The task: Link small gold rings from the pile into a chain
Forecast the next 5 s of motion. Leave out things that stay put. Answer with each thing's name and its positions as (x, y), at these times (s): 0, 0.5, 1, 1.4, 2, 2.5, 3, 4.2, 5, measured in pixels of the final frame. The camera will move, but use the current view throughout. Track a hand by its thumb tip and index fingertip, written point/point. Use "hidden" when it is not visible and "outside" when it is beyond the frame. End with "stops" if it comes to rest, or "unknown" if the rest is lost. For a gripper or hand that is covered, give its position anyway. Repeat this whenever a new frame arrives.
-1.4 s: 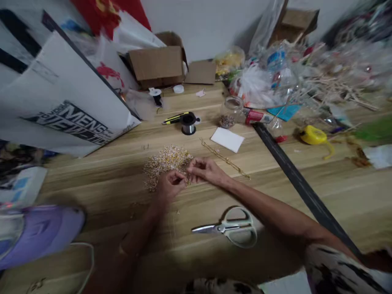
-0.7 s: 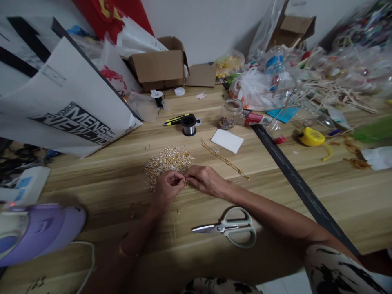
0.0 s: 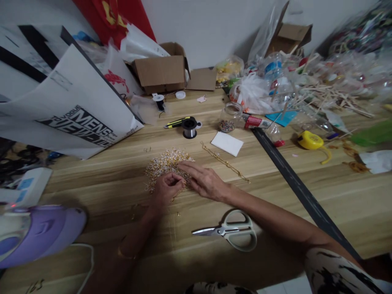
right hand: (191, 180)/(178, 168) (189, 180)/(188, 182) (189, 179)/(190, 182) (189, 178)/(190, 181) (190, 179)/(191, 181) (188, 186)/(179, 178) (188, 181)/(188, 181) stops

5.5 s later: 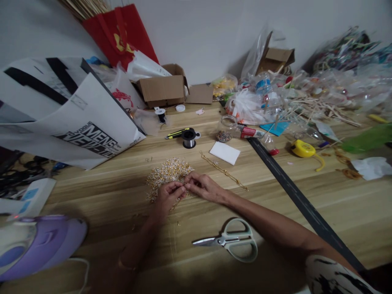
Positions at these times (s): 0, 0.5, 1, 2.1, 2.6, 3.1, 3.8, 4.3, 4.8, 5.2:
right hand: (187, 187)/(186, 187) (188, 185)/(190, 188) (188, 181)/(190, 185) (187, 194)/(185, 192) (185, 196)/(185, 191) (185, 195)/(185, 192) (189, 190)/(188, 192) (189, 188)/(188, 189) stops

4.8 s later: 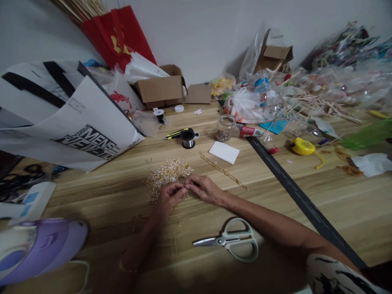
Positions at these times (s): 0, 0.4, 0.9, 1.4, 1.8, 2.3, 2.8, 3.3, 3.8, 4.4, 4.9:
left hand: (188, 190)/(186, 192) (188, 191)/(186, 192) (185, 190)/(183, 193) (185, 190)/(183, 192) (185, 190)/(181, 194) (187, 192)/(184, 193) (188, 194)/(184, 195) (185, 191)/(182, 193) (186, 194)/(183, 195) (188, 199)/(188, 198) (191, 195)/(188, 195)
right hand: (187, 187)/(187, 189) (187, 187)/(187, 189) (188, 187)/(188, 190) (188, 185)/(188, 187) (186, 192)/(179, 189) (188, 189)/(188, 191) (189, 190)/(191, 193) (191, 180)/(184, 175) (187, 192)/(187, 193) (186, 194)/(189, 194) (186, 191)/(191, 192)

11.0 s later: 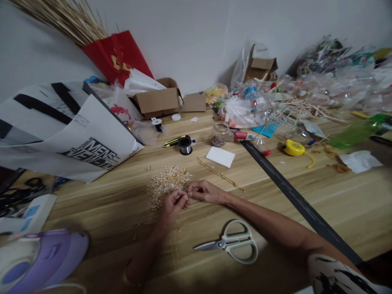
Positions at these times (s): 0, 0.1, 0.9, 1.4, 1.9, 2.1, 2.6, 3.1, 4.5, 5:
right hand: (188, 195)/(193, 199) (189, 195)/(192, 199) (189, 197)/(189, 199) (190, 194)/(191, 197) (191, 193)/(193, 195) (190, 193)/(192, 195) (191, 190)/(192, 191) (192, 190)/(192, 189) (189, 198)/(188, 199) (189, 195)/(189, 197)

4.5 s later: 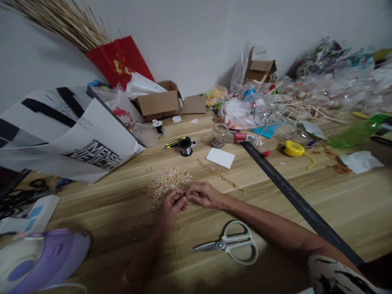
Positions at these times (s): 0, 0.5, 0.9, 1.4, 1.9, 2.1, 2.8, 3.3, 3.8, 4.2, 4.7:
left hand: (189, 198)/(186, 198) (190, 199)/(188, 200) (189, 197)/(187, 199) (187, 194)/(185, 198) (186, 195)/(185, 199) (188, 197)/(186, 200) (192, 204)/(189, 205) (192, 204)/(189, 205) (193, 206)/(189, 208) (192, 206)/(190, 208) (195, 210)/(190, 211)
right hand: (189, 198)/(188, 200) (189, 196)/(189, 198) (189, 195)/(187, 195) (191, 197)/(191, 200) (192, 197)/(191, 200) (191, 197)/(191, 200) (189, 201)/(193, 206) (191, 199)/(196, 204) stops

